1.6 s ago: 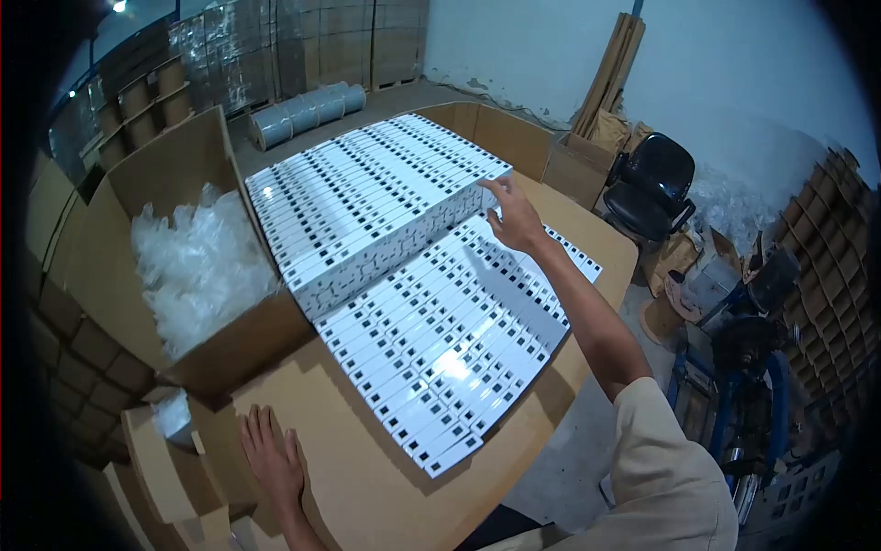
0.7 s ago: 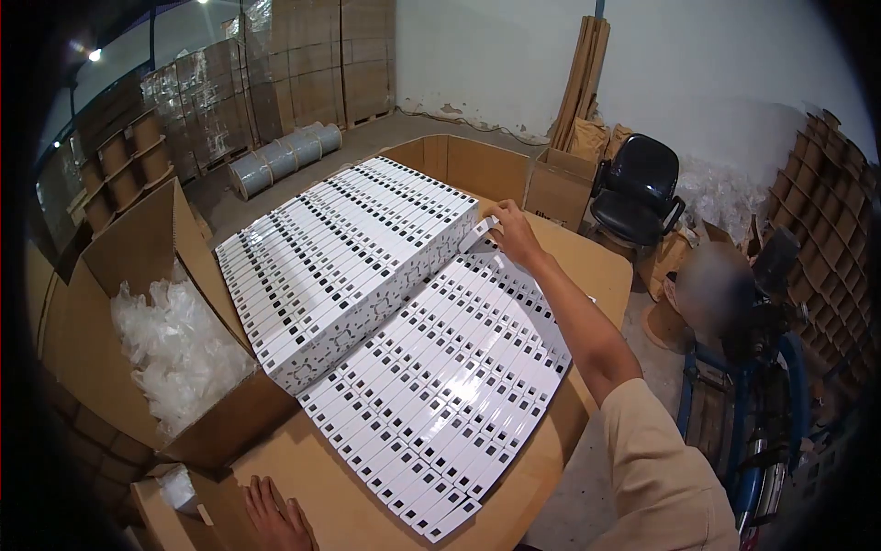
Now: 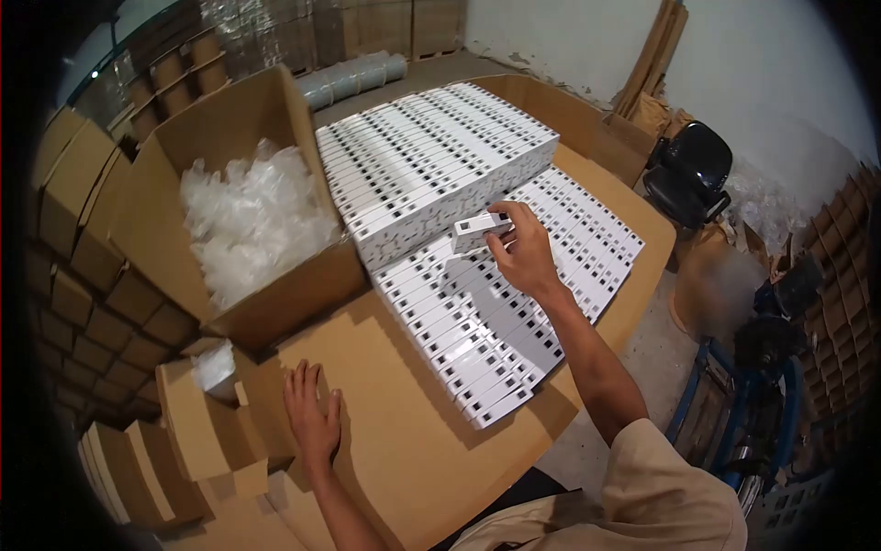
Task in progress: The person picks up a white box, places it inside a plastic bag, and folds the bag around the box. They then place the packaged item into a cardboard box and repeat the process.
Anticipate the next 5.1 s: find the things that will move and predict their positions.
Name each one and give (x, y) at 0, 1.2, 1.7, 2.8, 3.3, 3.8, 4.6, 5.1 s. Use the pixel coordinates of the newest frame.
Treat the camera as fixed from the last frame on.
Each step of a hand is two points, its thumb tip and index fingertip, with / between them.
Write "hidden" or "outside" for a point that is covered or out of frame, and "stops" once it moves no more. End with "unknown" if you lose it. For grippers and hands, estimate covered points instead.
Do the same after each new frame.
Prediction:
white box with logo: (480, 230) (305, 352) (319, 359) (315, 366) stops
clear plastic bag: hidden hidden hidden hidden hidden (198, 186) (207, 181) (207, 170)
left hand: (333, 394)/(316, 370) (299, 378)/(282, 360) (309, 385)/(295, 368) (284, 377)/(266, 361) (218, 238)/(213, 228) (207, 199)/(201, 201) (202, 164)/(190, 173) (184, 150)/(179, 169)
right hand: (490, 237)/(492, 210) (337, 363)/(333, 349) (348, 363)/(346, 343) (360, 368)/(348, 335) (359, 368)/(350, 338) stops

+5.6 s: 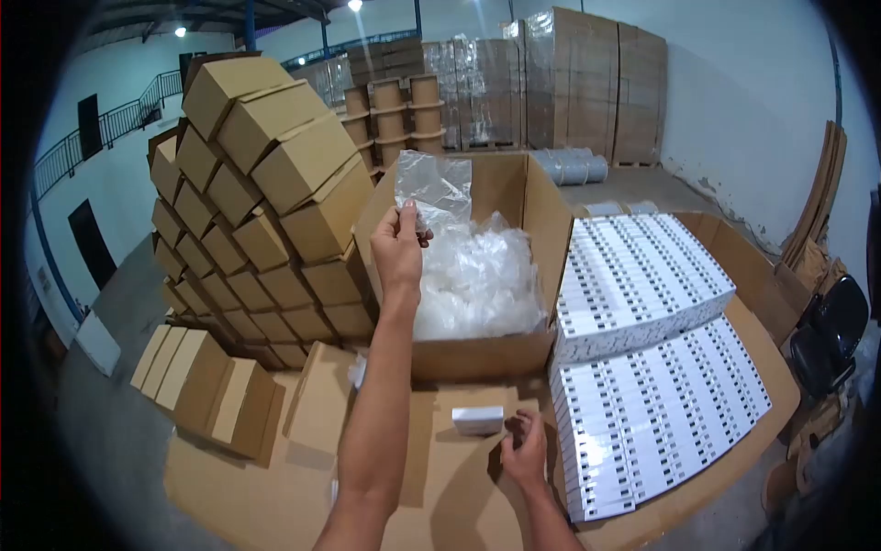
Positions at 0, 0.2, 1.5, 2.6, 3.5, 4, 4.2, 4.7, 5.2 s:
clear plastic bag: (434, 191) (452, 303) (457, 448) (480, 469) (482, 473) (479, 474) (474, 475) (469, 473) (468, 469)
left hand: (409, 202)/(422, 219) (422, 328)/(435, 339) (423, 435)/(435, 443) (440, 439)/(447, 447) (488, 461)/(468, 446) (480, 455)/(463, 443) (483, 460)/(472, 450) (484, 470)/(478, 454) (486, 473)/(479, 462)
right hand: (511, 434)/(520, 414) (518, 433)/(526, 415) (489, 455)/(496, 456) (509, 441)/(508, 454) (499, 450)/(503, 440) (498, 458)/(498, 454) (488, 464)/(490, 453) (472, 465)/(475, 456) (463, 459)/(467, 456)

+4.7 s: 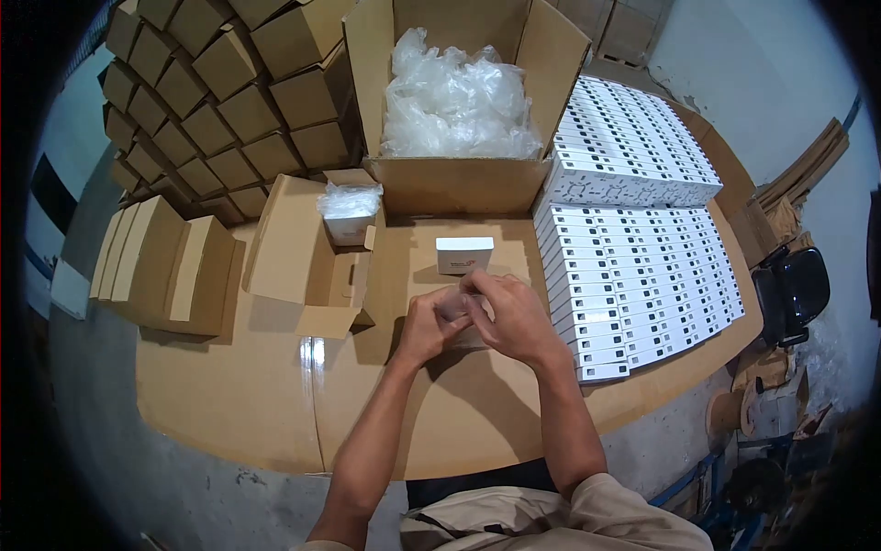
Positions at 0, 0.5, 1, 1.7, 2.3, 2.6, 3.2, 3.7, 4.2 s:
white box with logo: (464, 253) (464, 253) (464, 253) (488, 225) (496, 223) (481, 239) (480, 258) (474, 263) (465, 270)
clear plastic bag: (458, 317) (458, 311) (457, 294) (459, 296) (460, 297) (460, 302) (460, 300) (462, 298) (461, 292)
left hand: (473, 316)/(465, 297) (475, 320)/(466, 306) (463, 307)/(449, 295) (464, 305)/(455, 295) (465, 307)/(453, 296) (464, 305)/(450, 295) (460, 303)/(446, 289) (458, 297)/(448, 278) (447, 279)/(442, 273)
right hand: (465, 303)/(469, 292) (455, 295)/(460, 292) (515, 243)/(510, 228) (507, 247)/(522, 229) (518, 250)/(537, 235) (509, 259)/(524, 241) (509, 263)/(521, 245) (500, 263)/(509, 250) (481, 273)/(492, 246)

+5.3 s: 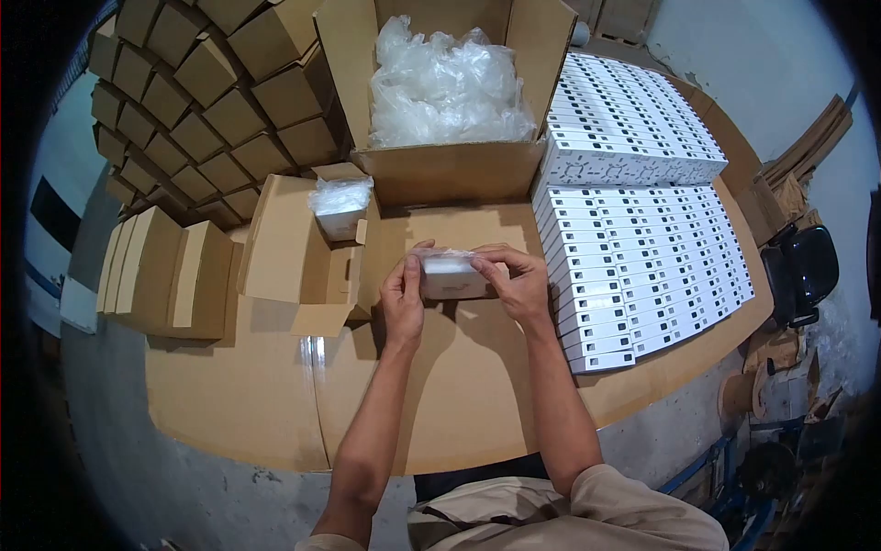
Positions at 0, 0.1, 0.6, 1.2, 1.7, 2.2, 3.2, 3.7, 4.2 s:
left hand: (408, 257)/(430, 248) (407, 257)/(431, 250) (401, 251)/(421, 240) (434, 262)/(431, 263) (430, 254)/(423, 260) (430, 254)/(422, 261) (451, 281)/(458, 264) (444, 279)/(440, 254) (442, 291)/(407, 247)
right hand: (475, 262)/(472, 256) (476, 261)/(473, 253) (469, 269)/(472, 229) (472, 265)/(475, 262) (474, 255)/(483, 260) (463, 278)/(459, 258) (469, 277)/(466, 258) (473, 278)/(470, 251) (480, 264)/(483, 243)

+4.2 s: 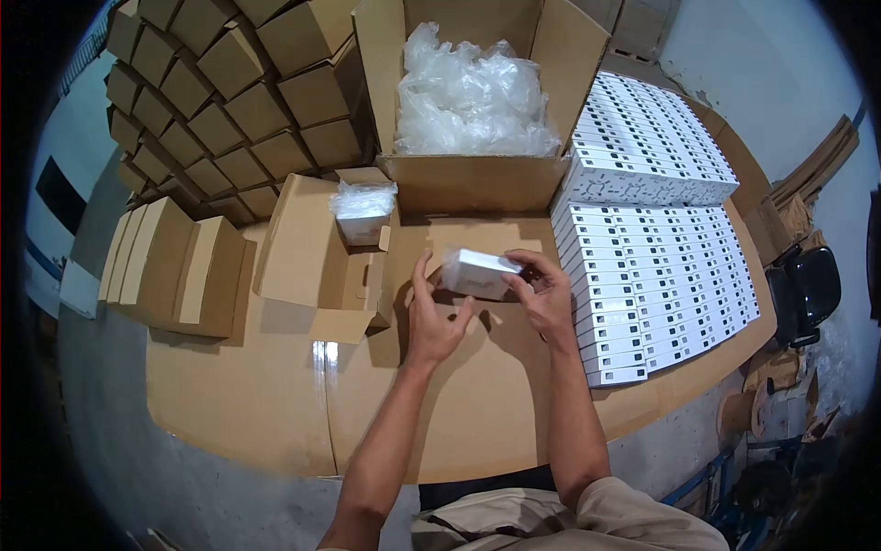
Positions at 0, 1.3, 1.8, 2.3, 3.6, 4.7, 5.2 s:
white box with logo: (485, 274) (353, 214) (358, 234) stops
clear plastic bag: (478, 273) (347, 211) (355, 229) stops
white box with logo: (621, 376) (621, 376) (621, 376) (621, 376) (615, 394) (469, 260) (482, 259)
left hand: (463, 301)/(431, 256) (452, 423)/(431, 385) (452, 423)/(431, 385) (466, 386)/(449, 347) (473, 307)/(469, 274) (433, 261)/(438, 255) (458, 277)/(447, 251)
right hand: (503, 277)/(507, 256) (382, 214)/(370, 202) (378, 227)/(376, 224) (426, 285)/(437, 230) (630, 417)/(634, 396) (489, 284)/(488, 264) (504, 278)/(516, 256)

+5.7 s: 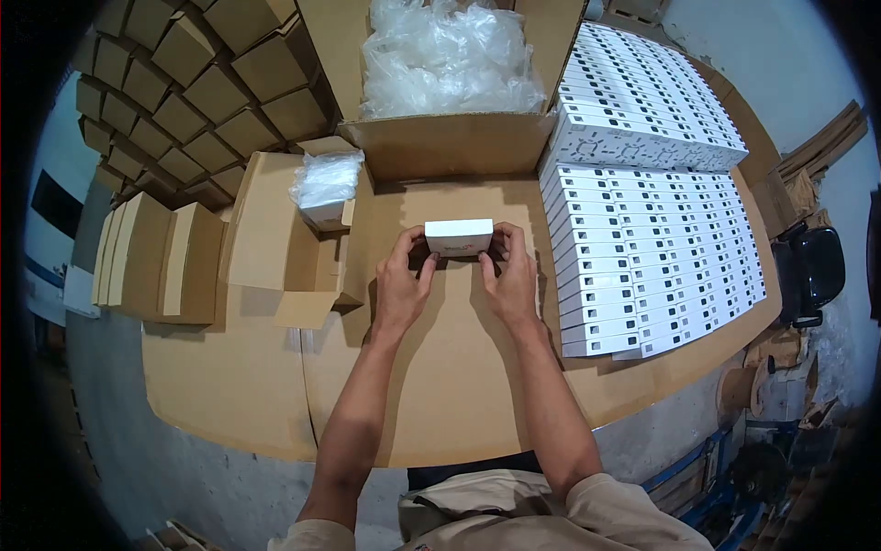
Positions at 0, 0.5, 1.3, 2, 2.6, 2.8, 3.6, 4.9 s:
clear plastic bag: hidden hidden (518, 93) (469, 99) (471, 300) (469, 299) (474, 304) (446, 251)
left hand: (434, 256)/(425, 231) (433, 255)/(407, 220) (516, 101)/(505, 85) (453, 84)/(463, 46) (473, 292)/(469, 268) (442, 271)/(451, 268) (431, 267)/(441, 284) (431, 274)/(434, 271)
right hand: (485, 254)/(495, 229) (501, 263)/(505, 220) (505, 261)/(515, 226) (510, 268)/(526, 235) (482, 288)/(491, 281) (500, 277)/(499, 284) (517, 269)/(512, 279) (499, 292)/(507, 253)

